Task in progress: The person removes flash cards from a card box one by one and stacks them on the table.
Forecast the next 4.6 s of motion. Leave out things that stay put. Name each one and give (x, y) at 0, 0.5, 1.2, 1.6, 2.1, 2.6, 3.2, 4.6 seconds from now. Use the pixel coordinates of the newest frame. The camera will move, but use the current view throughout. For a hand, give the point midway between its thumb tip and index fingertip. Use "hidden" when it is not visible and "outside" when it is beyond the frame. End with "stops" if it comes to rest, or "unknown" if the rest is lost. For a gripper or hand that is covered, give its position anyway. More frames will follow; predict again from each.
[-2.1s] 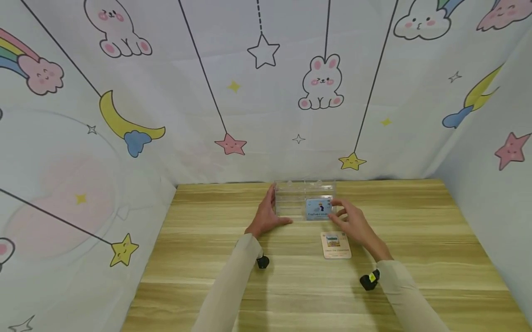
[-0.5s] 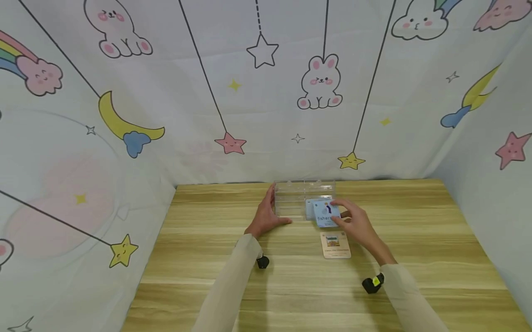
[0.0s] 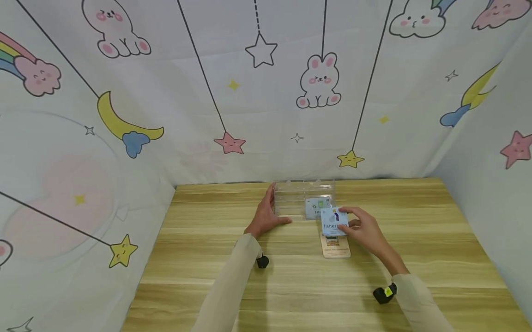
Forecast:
blue fisherman flash card: (334, 221) (334, 237) (335, 243) stops
right hand: (332, 218) (331, 231) (333, 237) (332, 237) (333, 237) (333, 238) (333, 238) (322, 206)

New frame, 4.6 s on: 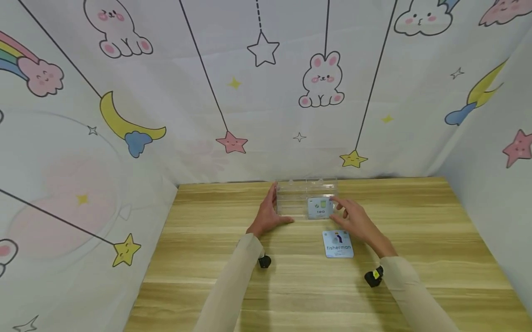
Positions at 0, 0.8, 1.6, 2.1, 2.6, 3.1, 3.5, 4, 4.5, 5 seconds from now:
blue tea flash card: (320, 207) (320, 207) (320, 207) (320, 207) (320, 208) (321, 207) (325, 206) (333, 210) (336, 218) (336, 233)
right hand: (325, 206) (325, 207) (326, 207) (326, 207) (323, 207) (321, 206) (323, 203) (328, 204) (330, 213) (332, 226)

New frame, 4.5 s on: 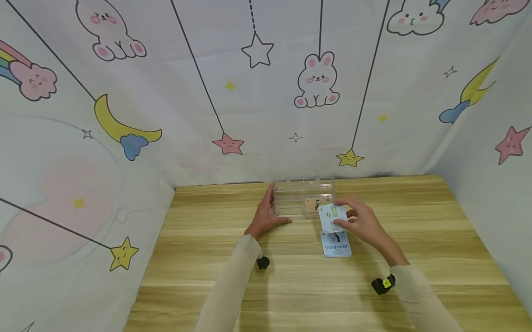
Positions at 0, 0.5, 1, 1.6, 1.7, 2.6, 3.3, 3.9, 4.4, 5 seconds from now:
blue tea flash card: (333, 218) (334, 232) (335, 240) (335, 241) stops
right hand: (328, 212) (329, 226) (331, 231) (331, 234) (331, 234) (331, 236) (331, 236) (331, 234) (330, 219) (323, 206)

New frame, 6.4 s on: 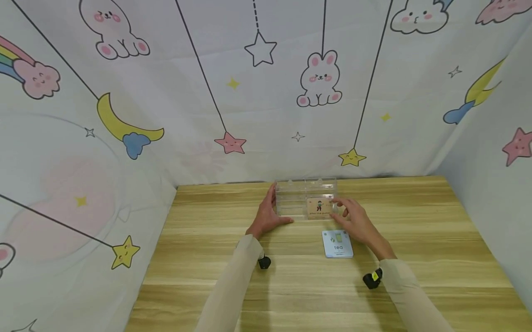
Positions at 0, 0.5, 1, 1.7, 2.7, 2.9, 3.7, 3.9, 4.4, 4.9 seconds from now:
orange guitar player flash card: (320, 207) (319, 208) (319, 208) (321, 206) (334, 220) (335, 226) (336, 239) stops
right hand: (325, 206) (324, 207) (321, 209) (323, 204) (331, 214) (332, 220) (333, 231) stops

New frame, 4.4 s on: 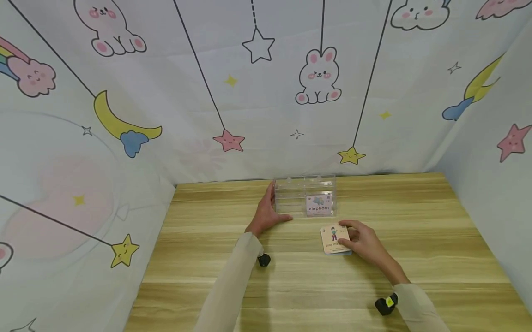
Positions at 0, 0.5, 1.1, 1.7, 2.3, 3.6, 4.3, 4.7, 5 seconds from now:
pink elephant flash card: (318, 205) (318, 205) (318, 205) (318, 205) (318, 205) (318, 204) (325, 206) (332, 214) (334, 225)
right hand: (333, 231) (333, 231) (333, 233) (333, 230) (331, 218) (317, 206) (322, 204) (327, 210) (329, 221)

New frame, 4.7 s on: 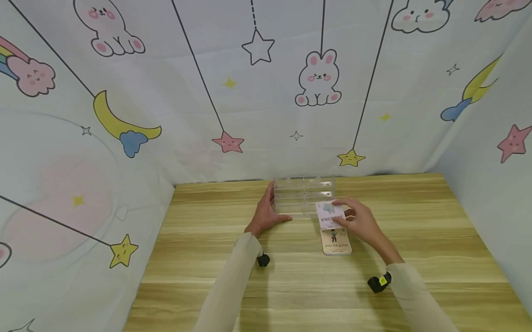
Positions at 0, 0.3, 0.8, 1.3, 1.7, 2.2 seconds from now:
pink elephant flash card: (331, 215) (333, 226) (335, 236) (335, 239) stops
right hand: (327, 211) (329, 222) (331, 230) (330, 232) (331, 234) (331, 237)

